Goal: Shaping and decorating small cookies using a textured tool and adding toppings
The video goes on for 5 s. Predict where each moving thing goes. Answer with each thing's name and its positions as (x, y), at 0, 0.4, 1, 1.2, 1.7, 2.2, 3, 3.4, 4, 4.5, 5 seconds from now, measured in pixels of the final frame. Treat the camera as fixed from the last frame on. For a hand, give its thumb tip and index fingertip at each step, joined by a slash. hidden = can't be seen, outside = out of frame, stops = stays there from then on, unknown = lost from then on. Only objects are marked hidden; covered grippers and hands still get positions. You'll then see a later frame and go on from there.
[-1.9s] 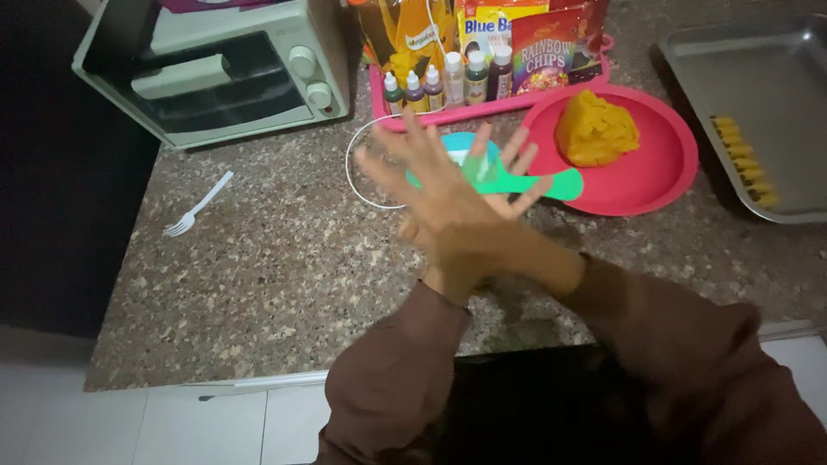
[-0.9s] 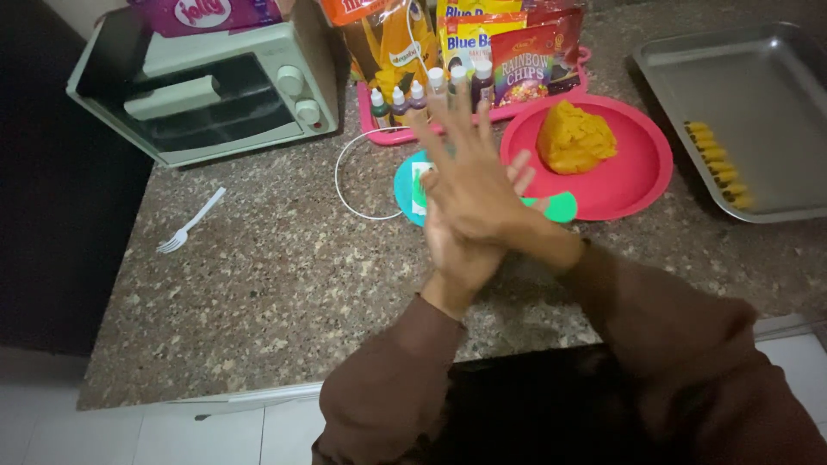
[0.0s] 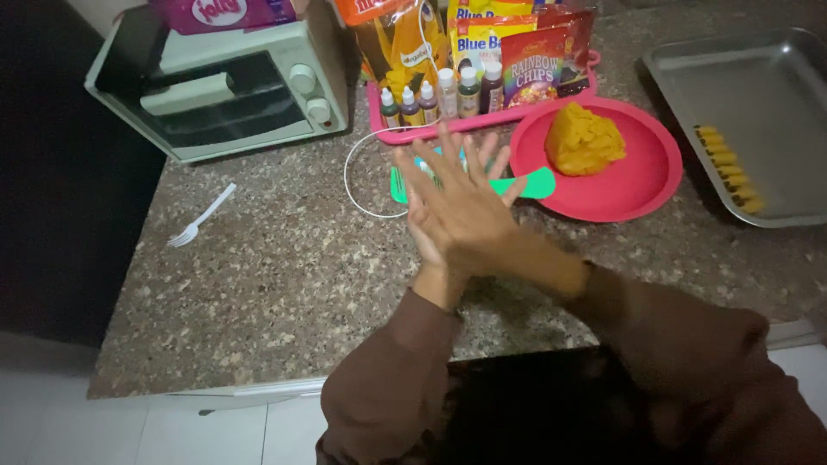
green plastic comb: (473, 186) (496, 194) (512, 213) (498, 202) (459, 184) (454, 185) (497, 201) (508, 209) (460, 185) (456, 186) (393, 172)
small yellow dough cookie: hidden hidden hidden (483, 189) (440, 176) (436, 187) (474, 188) (495, 189) (447, 170) (439, 178) (364, 167)
left hand: (408, 180)/(413, 136) (438, 167)/(492, 135) (478, 181)/(532, 159) (453, 172)/(504, 148) (406, 166)/(435, 134) (399, 164)/(433, 134) (456, 175)/(523, 159) (478, 176)/(528, 163) (417, 162)/(454, 134) (412, 164)/(447, 138) (328, 161)/(358, 126)
right hand: (445, 159)/(425, 99) (450, 149)/(437, 98) (485, 117)/(485, 68) (498, 111)/(480, 65) (436, 187)/(433, 166) (432, 196)/(432, 181) (457, 140)/(450, 113) (482, 117)/(470, 97) (447, 184)/(445, 158) (440, 191)/(437, 164) (493, 151)/(492, 169)

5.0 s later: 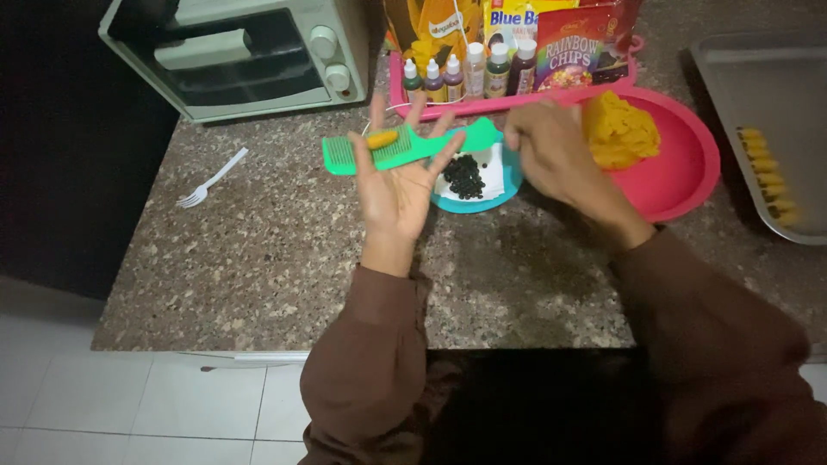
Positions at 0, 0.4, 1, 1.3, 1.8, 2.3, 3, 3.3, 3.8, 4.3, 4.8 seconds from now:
green plastic comb: (411, 147) (410, 149) (421, 152) (441, 158) (486, 174) (484, 175) (383, 153) (390, 151) (392, 150) (433, 157) (442, 159)
small yellow dough cookie: (381, 139) (383, 141) (394, 144) (419, 148) (472, 158) (470, 162) (358, 147) (364, 145) (365, 146) (411, 150) (420, 151)
left hand: (345, 130)/(379, 94) (348, 131)/(379, 96) (358, 132)/(391, 97) (390, 135)/(427, 104) (452, 139)/(496, 135) (453, 140)/(496, 135) (327, 139)/(360, 110) (333, 138)/(367, 110) (334, 139)/(370, 107) (389, 136)/(423, 116) (397, 130)/(434, 134)
right hand: (518, 134)/(515, 152) (489, 171)/(490, 169) (500, 165)/(500, 150) (512, 111)/(516, 114) (470, 148)/(476, 143) (469, 159)/(466, 156) (482, 149)/(476, 147) (473, 154)/(467, 152) (485, 111)/(482, 113) (414, 155)/(410, 147) (419, 159)/(420, 139)

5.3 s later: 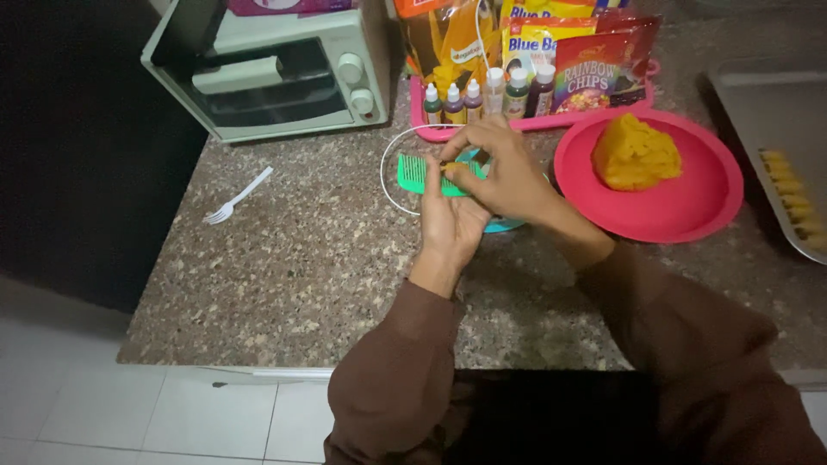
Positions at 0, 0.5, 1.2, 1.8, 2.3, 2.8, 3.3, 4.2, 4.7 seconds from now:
green plastic comb: (465, 181) (482, 181) (661, 166) (752, 197) (743, 185) (662, 129) (611, 127) stops
small yellow dough cookie: (454, 169) (476, 170) (696, 133) (797, 129) (765, 146) (781, 144) (803, 141) stops
left hand: (429, 149)/(462, 152) (436, 154)/(482, 150) (619, 126)/(673, 123) (712, 147)/(778, 156) (691, 138)/(766, 138) (606, 109)/(658, 81) (546, 115)/(599, 81) (542, 118)/(594, 85) (542, 122)/(596, 86)
right hand: (446, 174)/(444, 156) (472, 185)/(470, 157) (678, 143)/(679, 125) (807, 131)/(806, 123) (779, 138)/(773, 138) (774, 108)/(773, 103) (670, 157)/(680, 136) (692, 138)/(685, 138) (685, 151)/(688, 134)

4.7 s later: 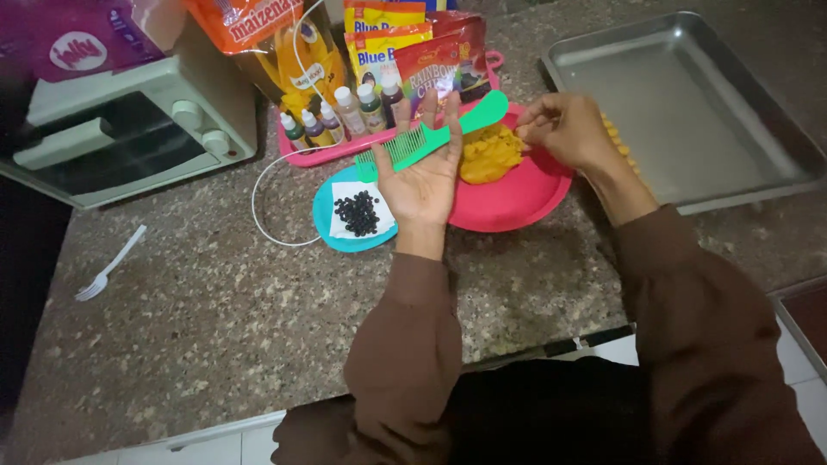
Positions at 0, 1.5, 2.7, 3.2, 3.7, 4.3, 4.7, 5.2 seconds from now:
green plastic comb: (433, 137) (434, 136) (448, 139) (429, 139) (430, 137) (432, 137) (448, 138) (458, 140)
small yellow dough piece: hidden hidden (440, 176) (424, 174) (423, 173) (427, 173) (440, 175) (462, 176)
left hand: (372, 140)/(404, 100) (374, 140)/(405, 99) (393, 131)/(432, 96) (372, 137)/(402, 99) (373, 137)/(405, 101) (379, 135)/(410, 98) (394, 133)/(429, 97) (423, 124)/(463, 95)
right hand: (517, 140)/(515, 124) (521, 129)/(512, 121) (450, 172)/(447, 167) (526, 144)/(524, 142) (529, 136)/(524, 136) (500, 147)/(499, 142) (448, 178)/(454, 177) (457, 135)/(440, 108)

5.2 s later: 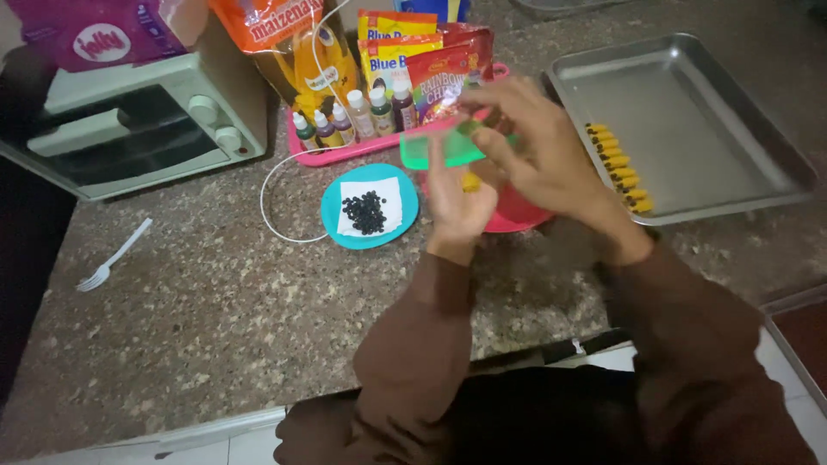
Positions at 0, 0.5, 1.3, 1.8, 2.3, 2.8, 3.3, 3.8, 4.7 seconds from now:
green plastic comb: (468, 146) (489, 164) (364, 188) (351, 192) (358, 193) (354, 195) (329, 188) (363, 193) (345, 197)
small yellow dough piece: (470, 181) hidden hidden hidden hidden hidden (330, 233) (343, 235) hidden
left hand: (434, 130)/(475, 103) (430, 145)/(475, 104) (297, 232)/(325, 133) (292, 184)/(325, 145) (275, 215)/(309, 148) (272, 211)/(263, 165) (264, 196)/(302, 153) (300, 182)/(353, 150) (280, 224)/(270, 172)
right hand: (472, 138)/(456, 112) (438, 141)/(404, 73) (273, 206)/(252, 138) (291, 163)/(286, 118) (283, 179)/(260, 128) (269, 192)/(244, 148) (322, 250)/(311, 218) (281, 176)/(270, 132) (282, 212)/(265, 170)

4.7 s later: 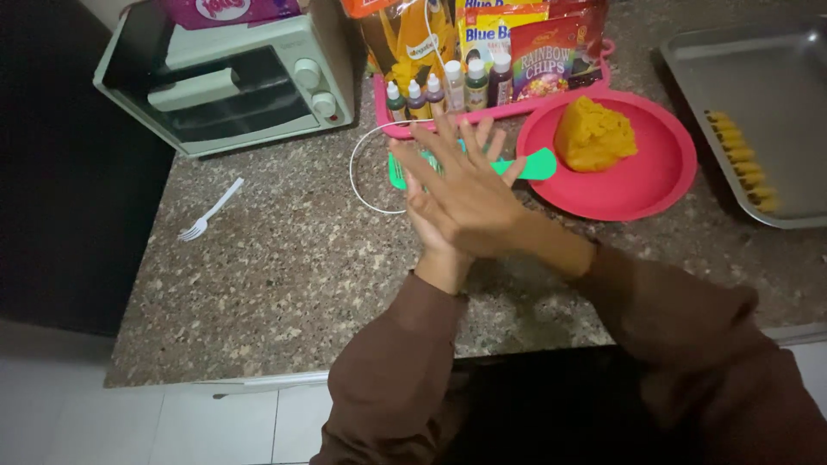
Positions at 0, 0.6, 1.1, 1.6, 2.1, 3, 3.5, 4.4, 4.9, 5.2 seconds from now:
green plastic comb: (474, 167) (521, 193) (518, 191) (521, 196) (478, 173) (521, 197) (484, 176) (392, 164) (451, 175) (455, 177)
small yellow dough piece: hidden hidden hidden (503, 176) (449, 161) (497, 178) (454, 161) (357, 163) (424, 164) (433, 165)
left hand: (411, 188)/(398, 136) (465, 162)/(537, 134) (463, 162)/(537, 139) (479, 163)/(535, 140) (415, 154)/(451, 149) (482, 161)/(539, 143) (424, 151)/(475, 121) (326, 164)/(364, 125) (397, 155)/(442, 130) (409, 155)/(454, 131)
right hand: (418, 176)/(398, 132) (474, 108)/(463, 73) (460, 123)/(448, 93) (501, 86)/(474, 73) (448, 174)/(442, 157) (474, 107)/(477, 116) (515, 67)/(502, 84) (484, 173)/(482, 182) (452, 148)/(458, 148) (447, 157)/(447, 153)

